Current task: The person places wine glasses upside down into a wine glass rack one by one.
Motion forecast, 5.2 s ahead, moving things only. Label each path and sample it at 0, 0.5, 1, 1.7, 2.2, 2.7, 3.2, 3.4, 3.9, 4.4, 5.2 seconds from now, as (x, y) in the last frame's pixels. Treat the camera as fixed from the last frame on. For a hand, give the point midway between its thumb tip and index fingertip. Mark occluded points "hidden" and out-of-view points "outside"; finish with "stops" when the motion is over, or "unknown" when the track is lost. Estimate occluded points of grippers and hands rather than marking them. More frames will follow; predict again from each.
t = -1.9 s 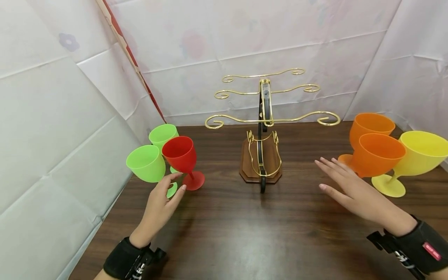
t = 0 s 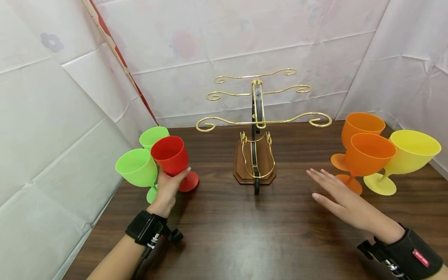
red plastic wine glass: (174, 160) (179, 160) (212, 177) (260, 196) (277, 200) (274, 207) (272, 213) (273, 220) (268, 196) (269, 193) (230, 149)
left hand: (175, 161) (183, 164) (216, 184) (260, 199) (273, 205) (257, 196) (261, 208) (262, 213) (257, 198) (255, 196) (223, 159)

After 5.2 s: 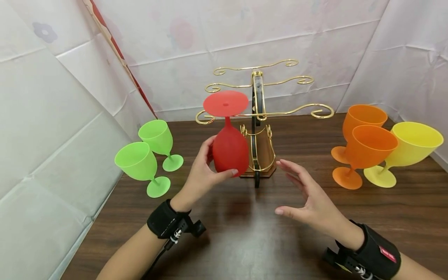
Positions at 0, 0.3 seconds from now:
red plastic wine glass: (230, 142) (221, 138)
left hand: (223, 153) (215, 147)

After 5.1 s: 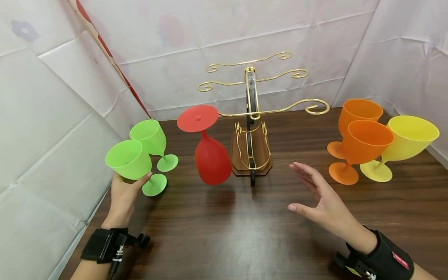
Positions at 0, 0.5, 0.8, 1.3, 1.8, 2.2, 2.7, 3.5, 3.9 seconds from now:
green plastic wine glass: (133, 163) (141, 170) (156, 179) (187, 191) (235, 195) (264, 190) (272, 192) (264, 209) (265, 207)
left hand: (135, 167) (145, 175) (161, 186) (190, 198) (234, 198) (259, 193) (259, 192) (254, 193) (252, 199)
right hand: (287, 186) (286, 186) (286, 186) (284, 189) (278, 192) (269, 192) (268, 192) (259, 217) (284, 230)

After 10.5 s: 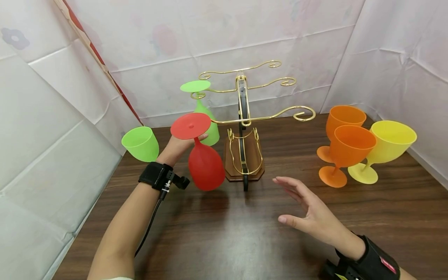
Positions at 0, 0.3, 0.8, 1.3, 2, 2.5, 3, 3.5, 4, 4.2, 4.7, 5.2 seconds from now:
left hand: (197, 127) (195, 128) (198, 132) (201, 135) (184, 136) (176, 144) (164, 159) (134, 169) (124, 161) (129, 155) (141, 150) (140, 143)

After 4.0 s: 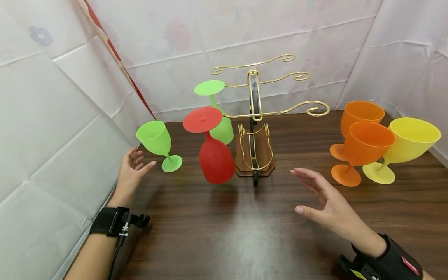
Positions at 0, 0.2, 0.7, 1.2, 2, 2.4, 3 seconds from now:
green plastic wine glass: (158, 142) (158, 142) (157, 141) (155, 136) (159, 156) (170, 176) (186, 191)
left hand: (137, 154) (142, 148) (154, 143) (153, 137) (158, 158) (170, 179) (188, 198)

